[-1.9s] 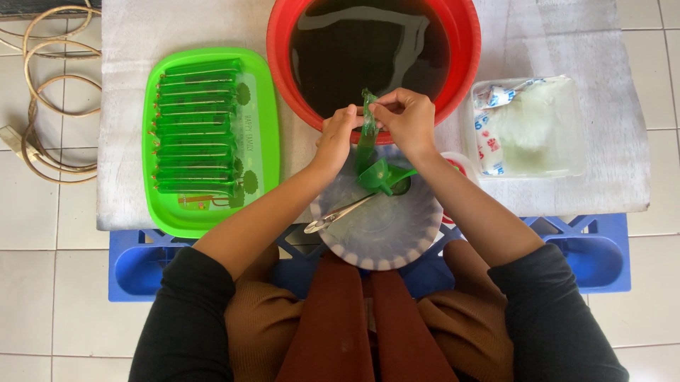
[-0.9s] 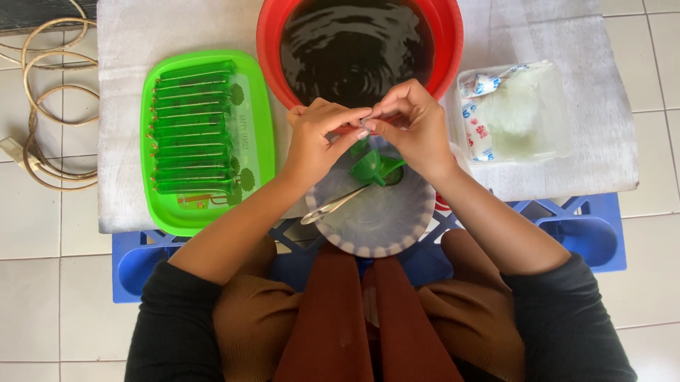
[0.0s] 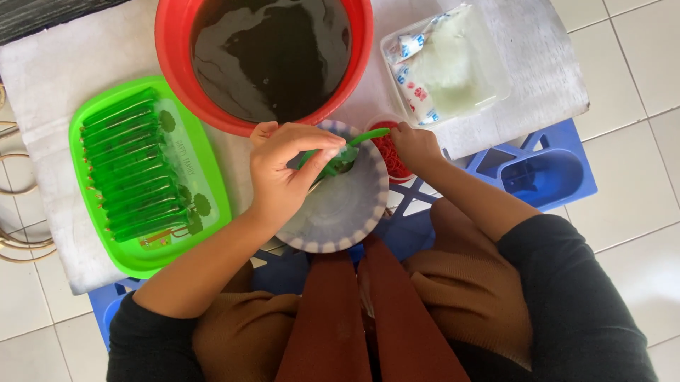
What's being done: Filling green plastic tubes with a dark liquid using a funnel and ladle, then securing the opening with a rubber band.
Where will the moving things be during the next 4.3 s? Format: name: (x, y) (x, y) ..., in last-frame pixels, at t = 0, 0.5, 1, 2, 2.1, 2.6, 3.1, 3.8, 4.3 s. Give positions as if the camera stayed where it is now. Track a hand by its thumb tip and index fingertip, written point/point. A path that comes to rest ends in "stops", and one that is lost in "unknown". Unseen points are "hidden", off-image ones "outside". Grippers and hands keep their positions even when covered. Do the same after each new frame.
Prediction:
green liquid-filled plastic tube: (334, 159) (328, 157) (317, 164) (312, 163) (306, 164) (259, 170) (242, 168) (239, 170) (237, 163)
red rubber band: hidden hidden hidden (329, 131) (316, 128) (262, 143) (247, 132) (263, 137) (256, 138)
left hand: (334, 144)/(338, 149) (328, 141)/(333, 144) (319, 142)/(322, 142) (318, 154)/(318, 151) (313, 157)/(312, 151) (259, 161)/(258, 156) (242, 152)/(242, 147) (242, 156)/(239, 151) (244, 154)/(227, 137)
right hand: (404, 146)/(396, 137) (395, 146)/(392, 141) (396, 139)/(394, 138) (335, 128)/(335, 125) (324, 125)/(324, 123) (268, 122)/(268, 127) (260, 107)/(260, 112) (278, 124)/(281, 111) (257, 147)/(266, 124)

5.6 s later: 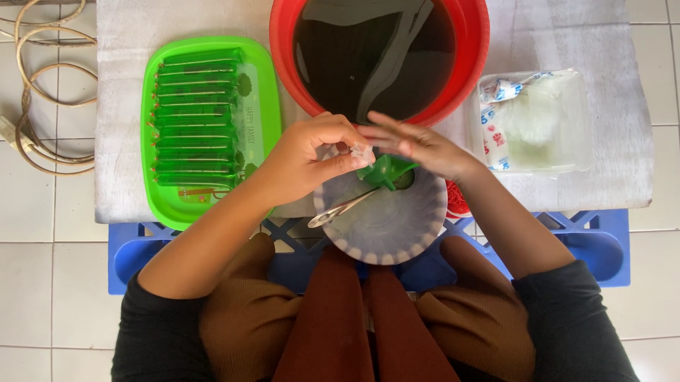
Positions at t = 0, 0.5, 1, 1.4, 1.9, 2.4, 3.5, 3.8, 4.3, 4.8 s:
green liquid-filled plastic tube: (364, 167) (371, 159) (379, 159) (377, 168) (369, 157) (367, 154) (368, 137) (369, 134) (371, 136) (369, 142)
red rubber band: hidden (392, 148) (394, 141) hidden hidden hidden hidden hidden (412, 100) (411, 119)
left hand: (369, 163)/(372, 156) (370, 149)/(369, 142) (379, 144)/(381, 133) (386, 158)/(388, 149) (381, 122)/(378, 117) (367, 97)/(363, 96) (373, 81)/(375, 85) (371, 79)/(372, 84) (391, 103)/(388, 98) (395, 116)/(387, 112)
right hand: (399, 146)/(370, 118) (373, 160)/(368, 148) (375, 142)/(386, 140) (396, 155)/(364, 116) (362, 164)/(358, 143) (357, 139)/(382, 107) (356, 129)/(365, 109) (372, 111)/(375, 92) (387, 122)/(400, 79) (385, 128)/(412, 70)

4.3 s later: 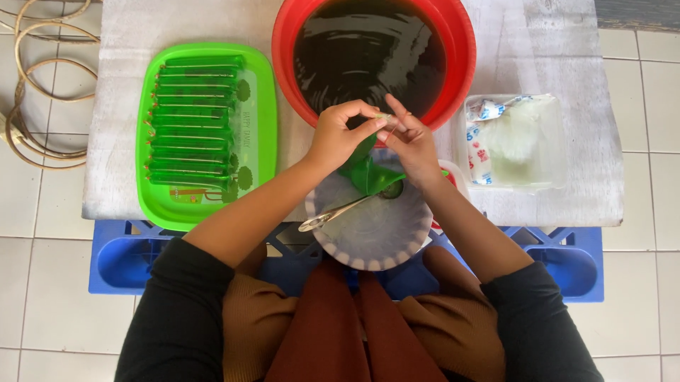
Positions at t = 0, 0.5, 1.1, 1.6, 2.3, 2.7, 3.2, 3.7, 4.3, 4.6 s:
green liquid-filled plastic tube: (362, 149) (360, 153) (376, 157) (369, 161) (373, 167) (364, 165) (362, 166) (367, 169) (363, 174) (356, 178)
red rubber band: (402, 118) (400, 135) (410, 133) (417, 125) hidden hidden hidden hidden hidden hidden
left hand: (382, 120)/(380, 114) (385, 132)/(377, 128) (385, 148)/(385, 129) (386, 150)/(384, 134) (388, 153)/(380, 154) (378, 131)/(370, 128) (369, 114)/(363, 118) (378, 116)/(366, 126) (382, 127)/(372, 133) (382, 128)/(373, 135)
right hand: (378, 137)/(391, 99) (375, 142)/(402, 91) (387, 139)/(418, 80) (381, 144)/(407, 88) (384, 176)/(365, 131) (365, 196)/(349, 161) (370, 172)/(354, 152) (375, 155)/(357, 149) (360, 158)/(361, 138) (365, 148)/(370, 128)

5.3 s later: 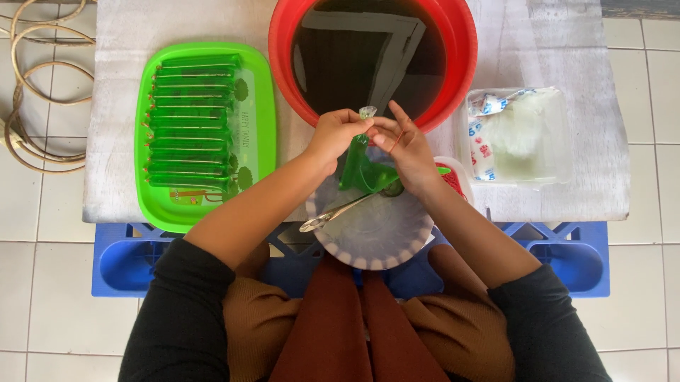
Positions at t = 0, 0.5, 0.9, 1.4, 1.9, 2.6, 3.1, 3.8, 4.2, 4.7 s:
green liquid-filled plastic tube: (354, 157) (343, 160) (342, 162) (362, 151) (372, 161) (380, 165) (377, 163) (370, 140) (401, 132) (464, 204)
left hand: (372, 120)/(366, 126) (367, 115)/(369, 116) (372, 119)/(375, 119) (381, 125)/(381, 121) (382, 115)/(380, 116) (378, 122)/(371, 120) (382, 129)/(377, 128) (379, 121)/(372, 116) (388, 119)/(385, 118) (413, 157)/(414, 151)
right hand: (370, 138)/(389, 102) (366, 106)/(389, 103) (376, 109)/(390, 104) (385, 124)/(381, 116) (364, 151)/(369, 123) (359, 160)/(365, 135) (366, 160)/(365, 136) (408, 127)/(405, 128) (422, 149)/(421, 152) (374, 183)/(368, 180)

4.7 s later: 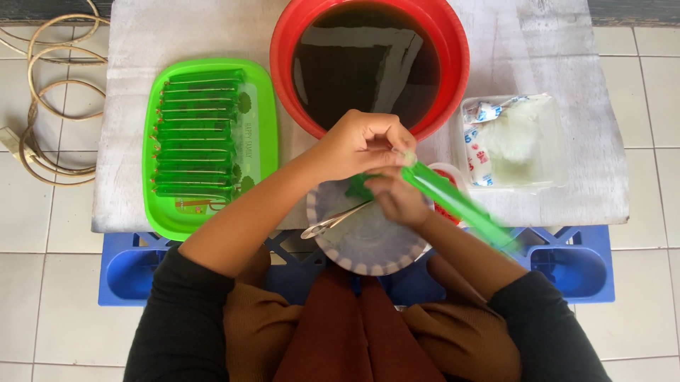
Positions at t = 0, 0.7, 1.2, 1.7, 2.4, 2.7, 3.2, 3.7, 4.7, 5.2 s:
green liquid-filled plastic tube: (457, 204) (443, 187) (395, 129) (387, 133) (409, 132) (390, 145) (386, 149) (359, 175) (347, 180) (339, 186)
red rubber band: hidden hidden (444, 144) (432, 139) (422, 121) (413, 119) (406, 111) (377, 134) hidden hidden
left hand: (407, 160)/(407, 154) (423, 183)/(419, 178) (427, 129)/(422, 130) (420, 135)/(416, 132) (400, 118)/(395, 116) (403, 120)/(397, 118) (389, 121)/(381, 120) (376, 137)/(371, 133) (353, 155)/(355, 160) (341, 168)/(336, 175)
right hand: (373, 188)/(367, 185) (390, 147)/(385, 147) (471, 162)/(446, 179) (439, 161)/(421, 166) (435, 131)/(442, 122) (419, 120)/(420, 107) (395, 123)/(422, 77) (364, 148)/(376, 117) (350, 168)/(352, 134) (338, 178)/(340, 156)

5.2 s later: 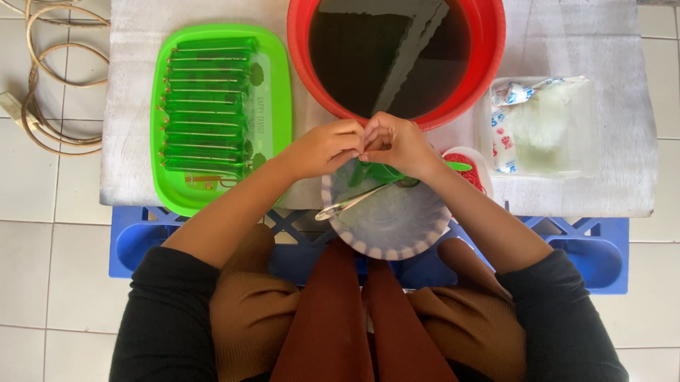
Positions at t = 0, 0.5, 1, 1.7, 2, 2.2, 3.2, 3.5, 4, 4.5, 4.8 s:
left hand: (363, 150)/(357, 158) (355, 153)/(355, 156) (347, 160)/(342, 158) (361, 137)/(371, 132) (362, 139)/(370, 127) (366, 137)/(369, 125) (377, 157)/(370, 149) (370, 149)/(366, 148) (377, 149)/(371, 149) (382, 161)/(375, 155) (377, 162)/(359, 155)
right hand: (358, 160)/(361, 137) (365, 154)/(362, 153) (364, 153)/(362, 155) (373, 149)/(371, 150) (373, 152)/(369, 152) (371, 155)/(367, 155) (371, 150)/(363, 155) (375, 149)/(378, 149) (380, 146)/(365, 129) (376, 141)/(372, 133) (370, 162)/(372, 146)

